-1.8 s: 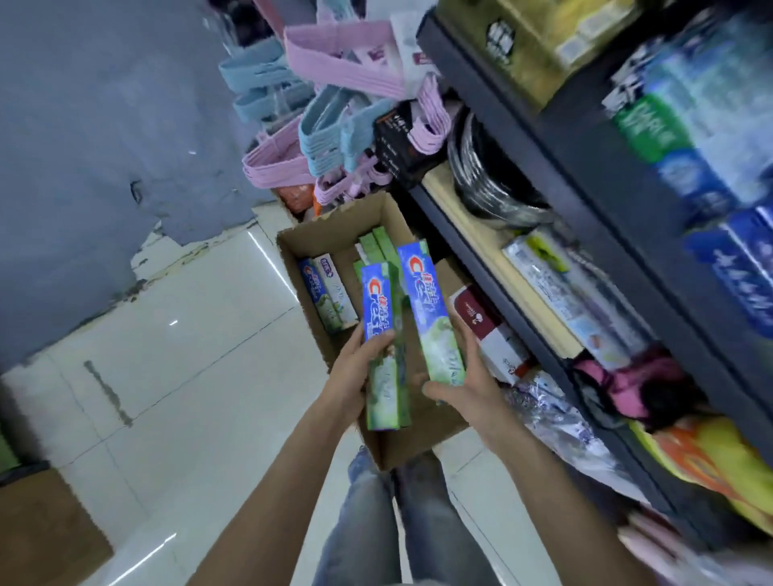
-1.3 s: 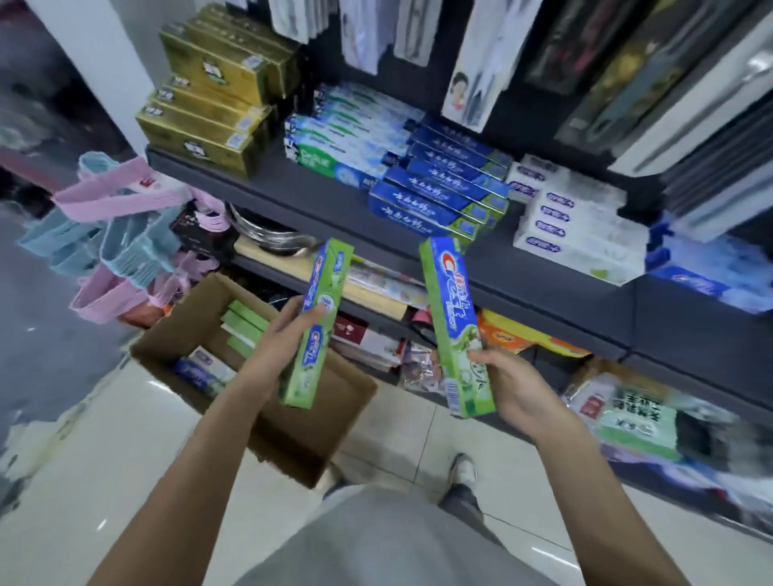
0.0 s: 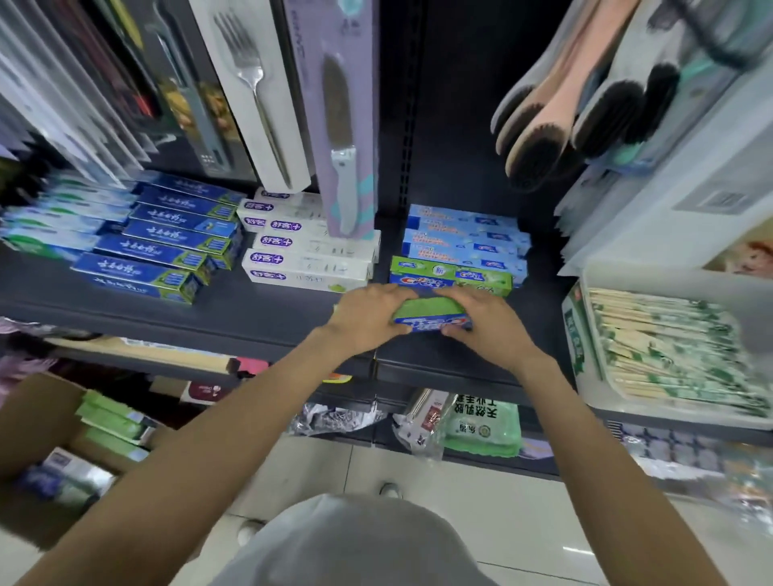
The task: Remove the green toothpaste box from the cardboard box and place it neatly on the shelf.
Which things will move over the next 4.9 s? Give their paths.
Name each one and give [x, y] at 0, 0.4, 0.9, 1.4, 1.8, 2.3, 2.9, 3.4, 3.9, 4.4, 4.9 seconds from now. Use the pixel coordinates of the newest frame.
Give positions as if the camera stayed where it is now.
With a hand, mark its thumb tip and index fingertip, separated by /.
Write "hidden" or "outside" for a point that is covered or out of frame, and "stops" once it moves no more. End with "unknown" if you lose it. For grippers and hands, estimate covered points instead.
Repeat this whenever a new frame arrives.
green Crest toothpaste box: [429, 312] [446, 293] [453, 291] stops
green Crest toothpaste box: [111, 422] [111, 422] [111, 422] [111, 422] [111, 422] [114, 424] [57, 451] outside outside [138, 407] [196, 385]
green Crest toothpaste box: [118, 408] [118, 408] [118, 408] [118, 408] [118, 408] [110, 409] [50, 443] outside [43, 400] [186, 403] [261, 381]
left hand: [413, 320]/[416, 286] [406, 308]/[413, 274] [188, 397]/[198, 387] outside outside outside outside outside outside [103, 388]/[109, 390] [169, 365]/[173, 362]
right hand: [441, 330]/[435, 289] [496, 313]/[498, 286] [271, 384]/[259, 373] [54, 454]/[55, 449] [88, 442]/[92, 427] [104, 440]/[106, 400] [31, 468]/[44, 433] outside [40, 381]/[33, 409] [192, 396]/[190, 380] [270, 411]/[289, 363]

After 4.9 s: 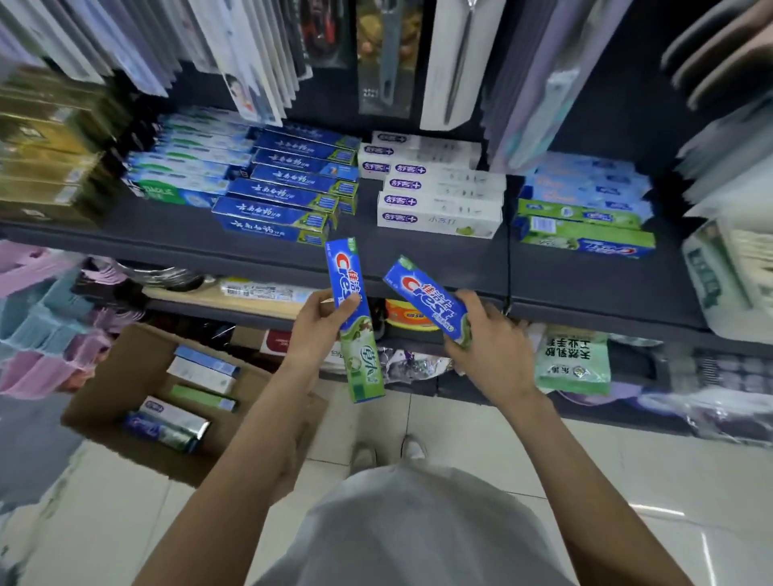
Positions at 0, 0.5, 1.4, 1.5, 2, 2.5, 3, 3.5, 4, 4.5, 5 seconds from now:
green Crest toothpaste box: [586, 237] [586, 237] [586, 237] [586, 237] [586, 237] [586, 237] [586, 237] [586, 237] [595, 238] [575, 192] [588, 229]
green Crest toothpaste box: [355, 319] [448, 290] [572, 251] [589, 245] [600, 219] [623, 192] [627, 199] [642, 202] [683, 191] [696, 164] [644, 177]
green Crest toothpaste box: [441, 309] [620, 265] [662, 246] [651, 247] [601, 251] [594, 254] [616, 252] [609, 281] [603, 273] stops
left hand: [355, 294]/[344, 295] [457, 271]/[442, 265] [568, 244]/[558, 244] [569, 253]/[560, 252] [547, 255]/[534, 219] [541, 254]/[528, 225] [566, 234]/[560, 216] [559, 284]/[544, 261] [590, 245]/[594, 217] [573, 212]/[553, 187] [551, 230]/[520, 216]
right hand: [444, 338]/[459, 295] [610, 282]/[625, 259] [610, 270]/[601, 241] [633, 260]/[631, 230] [648, 235]/[644, 205] [662, 211]/[665, 188] [670, 220]/[673, 195] [681, 224]/[688, 198] [724, 215]/[734, 189] [738, 194]/[750, 166] [685, 201]/[694, 174]

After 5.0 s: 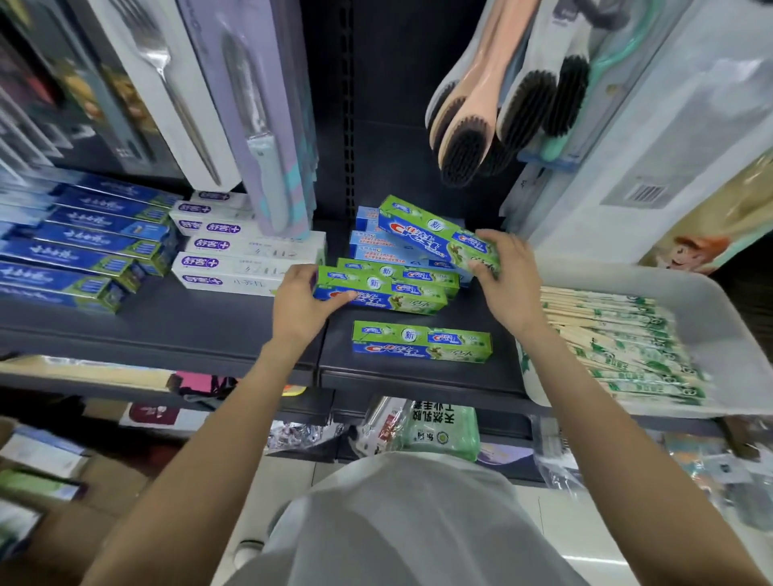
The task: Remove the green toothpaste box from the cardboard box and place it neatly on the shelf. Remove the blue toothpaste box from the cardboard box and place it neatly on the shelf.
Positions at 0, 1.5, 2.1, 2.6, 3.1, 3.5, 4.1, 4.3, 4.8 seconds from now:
green Crest toothpaste box: [380, 291] [402, 291] stops
green Crest toothpaste box: [438, 237] hidden hidden hidden hidden hidden hidden hidden [408, 208]
green Crest toothpaste box: outside outside outside outside [15, 505] [29, 487] outside outside outside
green Crest toothpaste box: [39, 486] [39, 486] [39, 486] [39, 486] [31, 484] [58, 481] outside outside [58, 426]
left hand: [353, 292]/[327, 277] [88, 439]/[100, 434] outside outside outside outside outside outside outside
right hand: [472, 260]/[479, 234] [181, 423]/[173, 410] outside outside [32, 517]/[45, 490] [50, 495]/[37, 471] outside outside [42, 410]/[77, 362]

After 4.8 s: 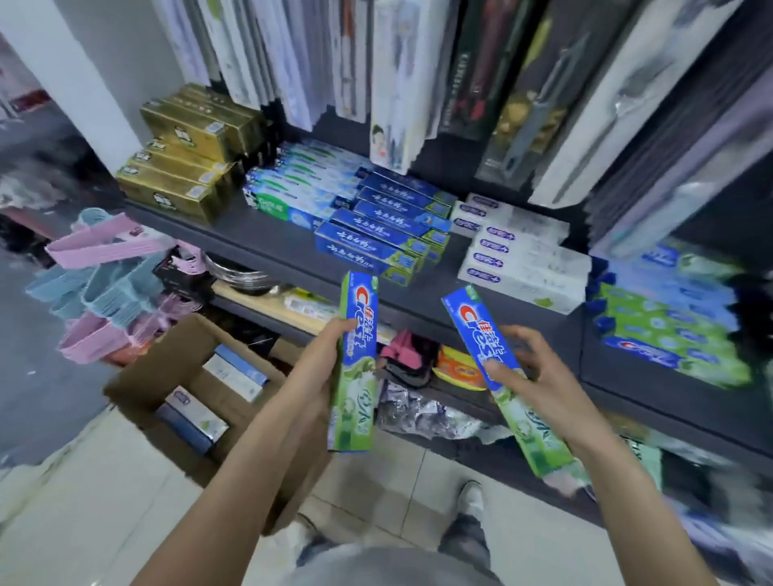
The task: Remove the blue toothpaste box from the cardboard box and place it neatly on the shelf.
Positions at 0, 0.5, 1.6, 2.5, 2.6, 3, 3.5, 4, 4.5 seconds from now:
green Crest toothpaste box: [355, 360] [568, 372] [698, 296] [666, 277] stops
green Crest toothpaste box: [507, 379] [736, 305] [697, 266] stops
white and purple toothpaste box: [197, 413] [197, 413] [197, 413] [197, 413] [197, 413] [197, 413] [197, 413] [204, 404] [211, 406]
left hand: [354, 324]/[368, 333] [609, 334]/[599, 321] [651, 324]/[644, 308] [407, 384]/[409, 374] [329, 420]/[330, 414] [154, 451]/[154, 450] [164, 441]/[147, 434] [158, 452]/[139, 437] [177, 426]/[167, 414]
right hand: [483, 363]/[494, 331] [723, 315]/[727, 285] [745, 331]/[743, 302] [489, 380]/[470, 364] [430, 396]/[413, 381] [238, 393]/[232, 387] [193, 431]/[182, 426] [203, 433]/[181, 421] [225, 421]/[215, 411]

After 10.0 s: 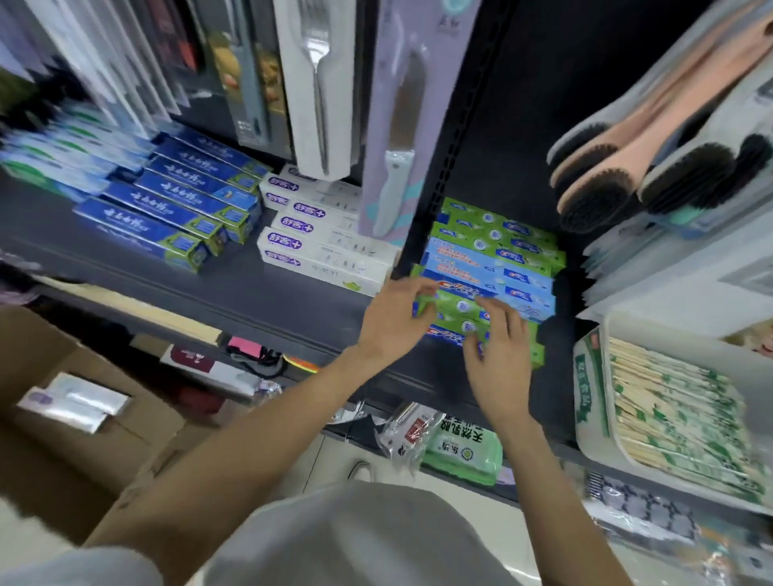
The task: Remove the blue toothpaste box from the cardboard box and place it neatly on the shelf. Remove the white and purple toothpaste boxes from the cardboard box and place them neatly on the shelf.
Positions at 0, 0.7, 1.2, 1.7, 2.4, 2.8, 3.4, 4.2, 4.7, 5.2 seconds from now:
white and purple toothpaste box: [62, 410] [62, 410] [62, 410] [70, 411] outside outside outside [91, 252] [145, 250] [215, 300]
white and purple toothpaste box: [88, 394] [88, 394] [88, 394] [92, 393] [45, 406] outside outside [286, 225] [296, 240] [272, 228]
left hand: [429, 304]/[437, 286] outside outside outside outside outside outside [55, 293]/[40, 242] [98, 282]/[96, 230] [115, 266]/[131, 256]
right hand: [474, 331]/[478, 302] [41, 413]/[37, 411] [49, 419]/[52, 405] [67, 436]/[65, 390] [16, 409]/[34, 391] outside outside [310, 257]/[275, 228] [282, 273]/[263, 245] [205, 324]/[178, 257]

